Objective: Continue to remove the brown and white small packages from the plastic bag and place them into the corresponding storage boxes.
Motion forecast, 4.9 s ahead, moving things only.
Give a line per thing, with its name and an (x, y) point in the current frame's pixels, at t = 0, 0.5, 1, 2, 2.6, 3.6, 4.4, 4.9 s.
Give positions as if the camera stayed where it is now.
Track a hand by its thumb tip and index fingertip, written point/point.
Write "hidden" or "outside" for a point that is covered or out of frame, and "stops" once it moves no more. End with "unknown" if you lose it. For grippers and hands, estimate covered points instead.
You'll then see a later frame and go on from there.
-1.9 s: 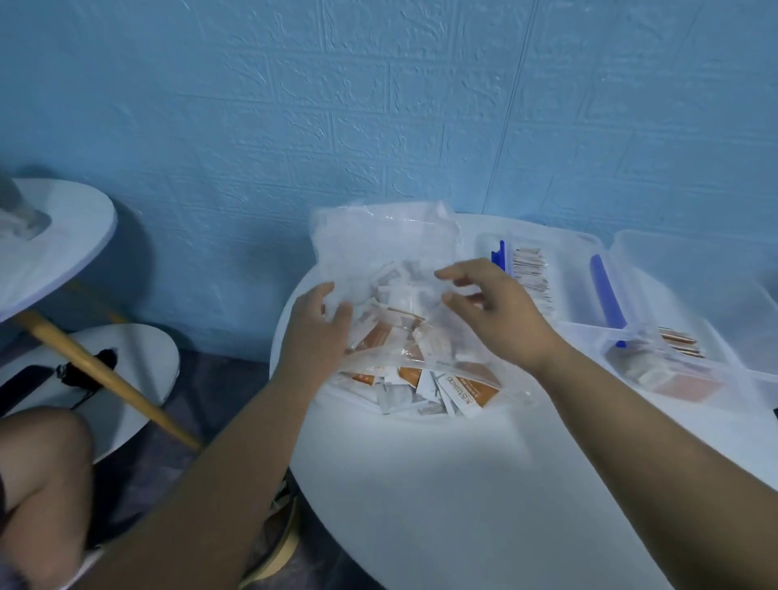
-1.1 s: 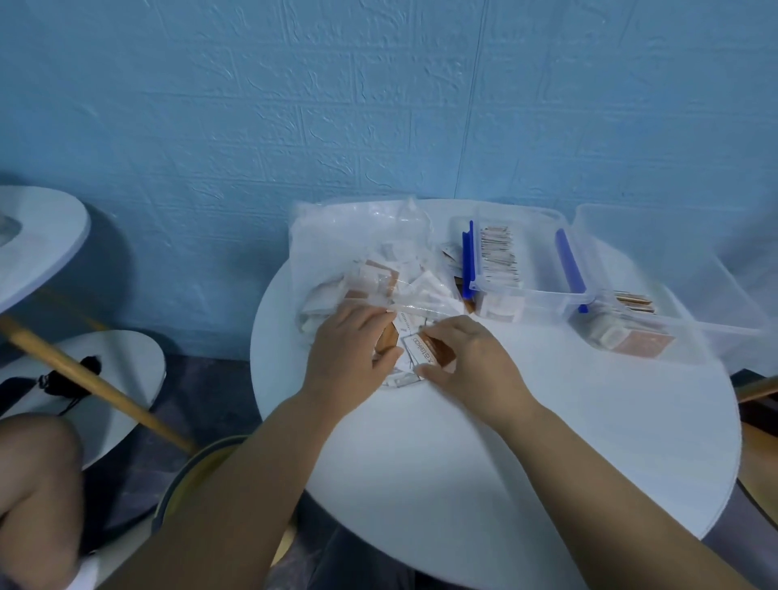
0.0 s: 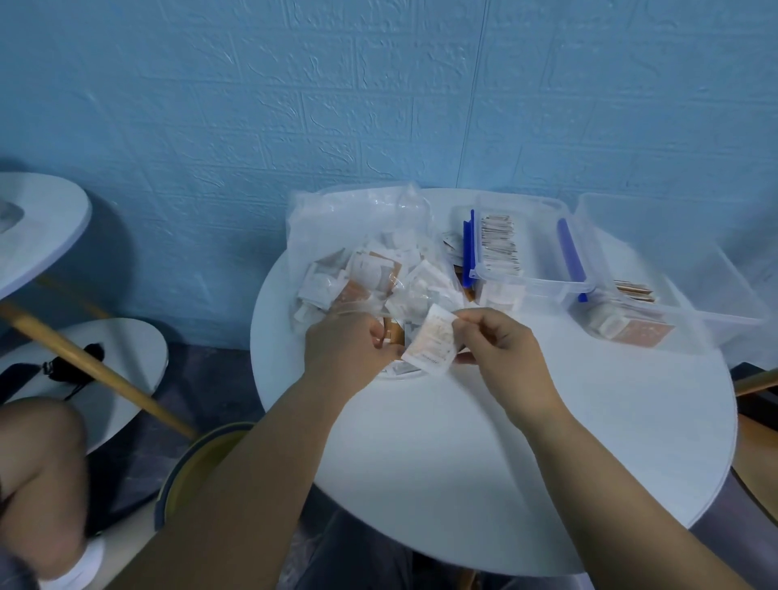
stack of brown packets: (423, 338) (393, 345) (432, 334) (504, 395) (501, 390) (671, 246) (624, 275) (630, 277)
left hand: (403, 337)/(377, 348) (345, 314)/(340, 317) (379, 312)/(378, 313) (497, 407)/(508, 371) (490, 393)/(472, 333) (630, 292)/(602, 268) (631, 296)/(604, 275) (630, 294)/(607, 272)
right hand: (460, 321)/(446, 319) (448, 335)/(436, 334) (490, 340)/(486, 336) (504, 411)/(509, 353) (509, 401)/(497, 368) (665, 253)/(661, 238) (609, 269)/(606, 273) (612, 271)/(604, 276)

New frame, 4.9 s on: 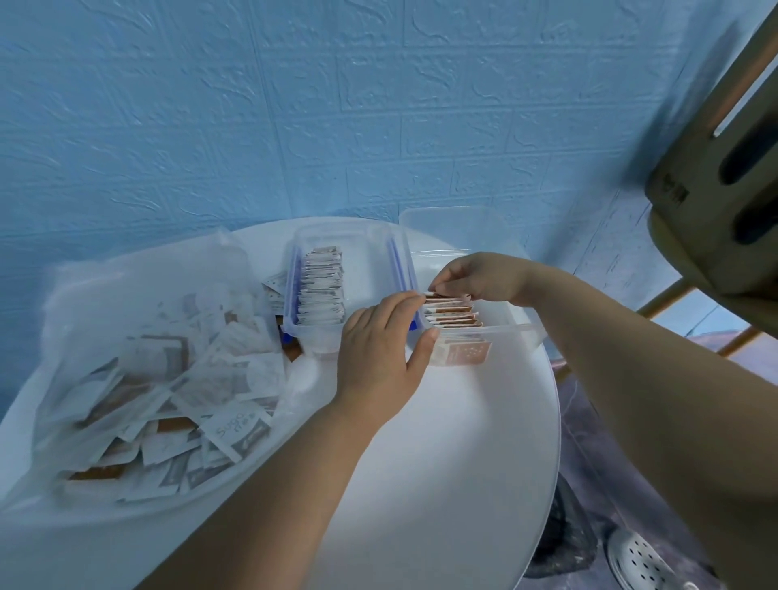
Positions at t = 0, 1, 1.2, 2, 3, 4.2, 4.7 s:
stack of white packets: hidden hidden (224, 440) (279, 402) (192, 474) (274, 469) (300, 475)
left hand: (437, 324)/(421, 299) (182, 475)/(194, 442) (183, 479)/(196, 449) (218, 481)/(196, 436) (155, 473)/(168, 459) (257, 473)/(252, 432) (299, 484)/(294, 436)
right hand: (437, 290)/(431, 296) (220, 454)/(227, 386) (228, 449)/(218, 419) (277, 401)/(299, 422) (198, 470)/(225, 458) (306, 467)/(301, 467) (309, 480)/(298, 449)

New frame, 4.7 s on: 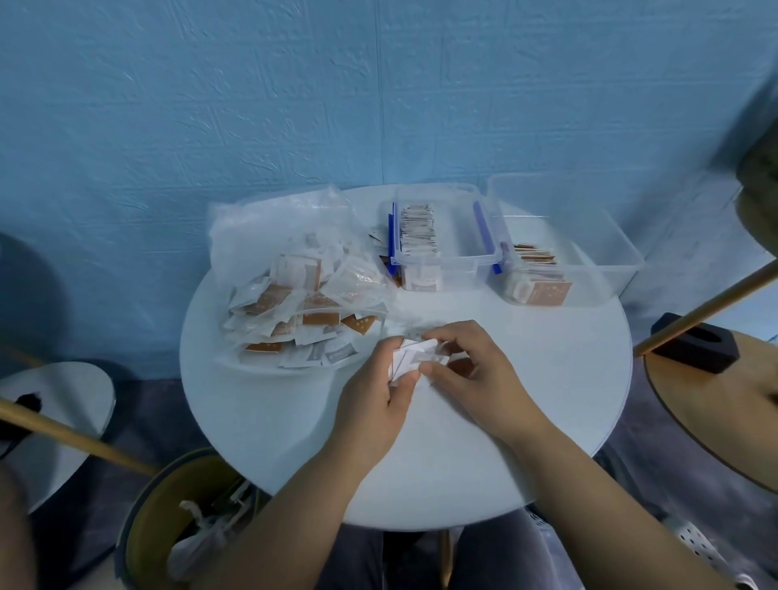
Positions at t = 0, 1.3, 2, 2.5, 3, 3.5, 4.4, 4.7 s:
stack of white packets: (416, 359) (415, 372) (445, 268) (468, 237) (458, 254) (462, 264) (465, 268) (464, 275)
left hand: (414, 366)/(409, 333) (412, 375)/(407, 354) (439, 267)/(432, 244) (444, 265)/(413, 232) (442, 266)/(403, 233) (442, 264)/(402, 231) (440, 262)/(402, 231) (402, 259)/(402, 252)
right hand: (422, 364)/(420, 335) (419, 380)/(408, 346) (447, 271)/(441, 256) (475, 235)/(466, 224) (464, 252)/(458, 249) (458, 253)/(453, 255) (448, 250)/(458, 260) (438, 240)/(432, 241)

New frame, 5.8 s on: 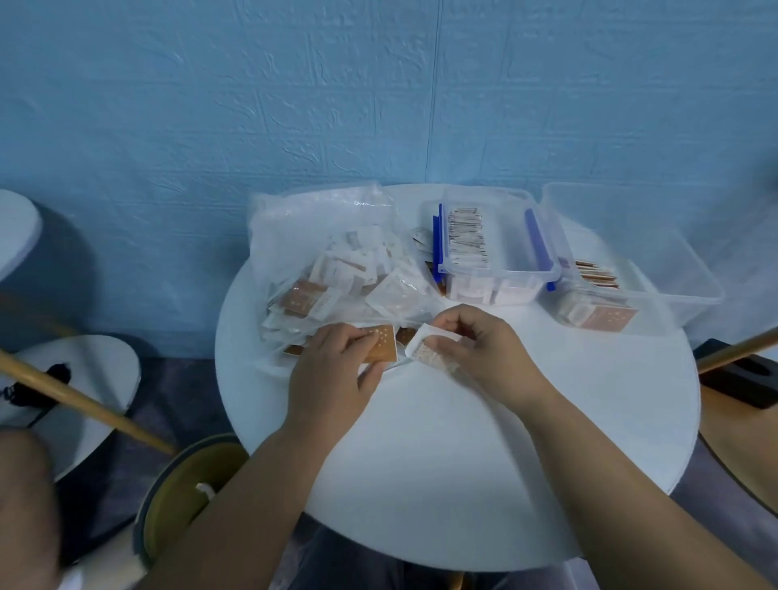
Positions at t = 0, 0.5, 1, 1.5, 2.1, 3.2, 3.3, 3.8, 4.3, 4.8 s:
stack of brown packets: (379, 343) (367, 324) (351, 306) (342, 278) (344, 305) (478, 374) (475, 373) (479, 381) (468, 387) (470, 384)
left hand: (376, 372)/(368, 345) (345, 307)/(356, 312) (342, 299)/(335, 288) (329, 274)/(321, 264) (332, 295)/(324, 277) (474, 356)/(478, 350) (451, 344)/(458, 337) (462, 369)/(471, 351) (471, 401)/(461, 351) (473, 393)/(458, 354)
right hand: (425, 338)/(431, 333) (421, 326)/(439, 322) (401, 349)/(389, 347) (370, 324)/(378, 278) (391, 358)/(379, 332) (488, 380)/(494, 361) (489, 381)/(491, 366) (498, 373)/(491, 369) (474, 390)/(480, 333) (481, 390)/(473, 365)

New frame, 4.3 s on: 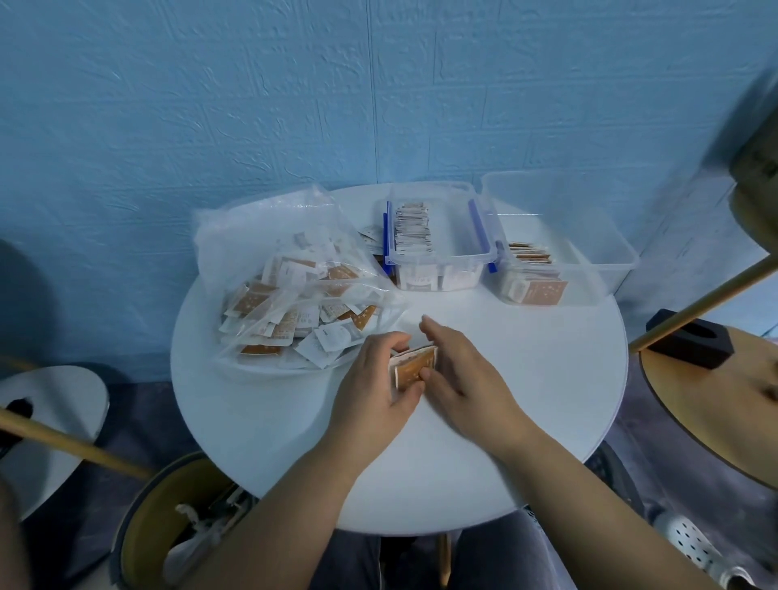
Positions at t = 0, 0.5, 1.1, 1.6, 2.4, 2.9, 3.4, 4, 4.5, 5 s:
stack of brown packets: (413, 366) (416, 364) (461, 321) (549, 201) (524, 241) stops
stack of white packets: hidden hidden hidden hidden hidden hidden (332, 334) (368, 310) (379, 305) (314, 325)
left hand: (420, 380)/(407, 334) (421, 372)/(406, 338) (457, 332)/(445, 305) (529, 253)/(509, 238) (529, 260)/(504, 243) (469, 256)/(471, 252) (300, 357)/(302, 341) (328, 358)/(319, 348) (306, 325)/(314, 338) (308, 323)/(302, 317)
right hand: (422, 369)/(421, 314) (429, 369)/(419, 346) (458, 337)/(457, 317) (554, 211)/(544, 195) (508, 238)/(506, 242) (503, 195)/(493, 190) (359, 327)/(347, 324) (376, 314)/(375, 326) (382, 308)/(381, 305) (324, 329)/(330, 318)

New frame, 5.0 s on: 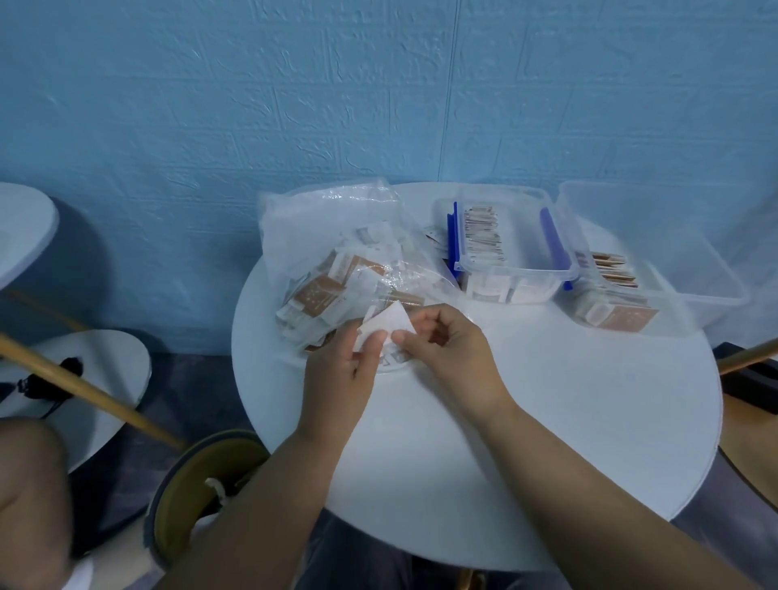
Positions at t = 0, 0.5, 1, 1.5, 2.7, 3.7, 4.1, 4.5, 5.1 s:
stack of white packets: (384, 328) (358, 318) (359, 319) (366, 326) (417, 331) (487, 366) (486, 367) (509, 340) (540, 236)
left hand: (378, 326)/(369, 318) (346, 314)/(340, 301) (349, 316)/(342, 300) (359, 321)/(345, 303) (408, 324)/(398, 303) (487, 370)/(484, 324) (480, 372)/(468, 347) (500, 341)/(494, 319) (522, 260)/(489, 236)
right hand: (393, 334)/(400, 323) (412, 349)/(413, 327) (425, 323)/(421, 321) (404, 328)/(405, 328) (469, 351)/(476, 351) (499, 374)/(492, 322) (503, 372)/(489, 334) (513, 344)/(499, 324) (546, 233)/(531, 224)

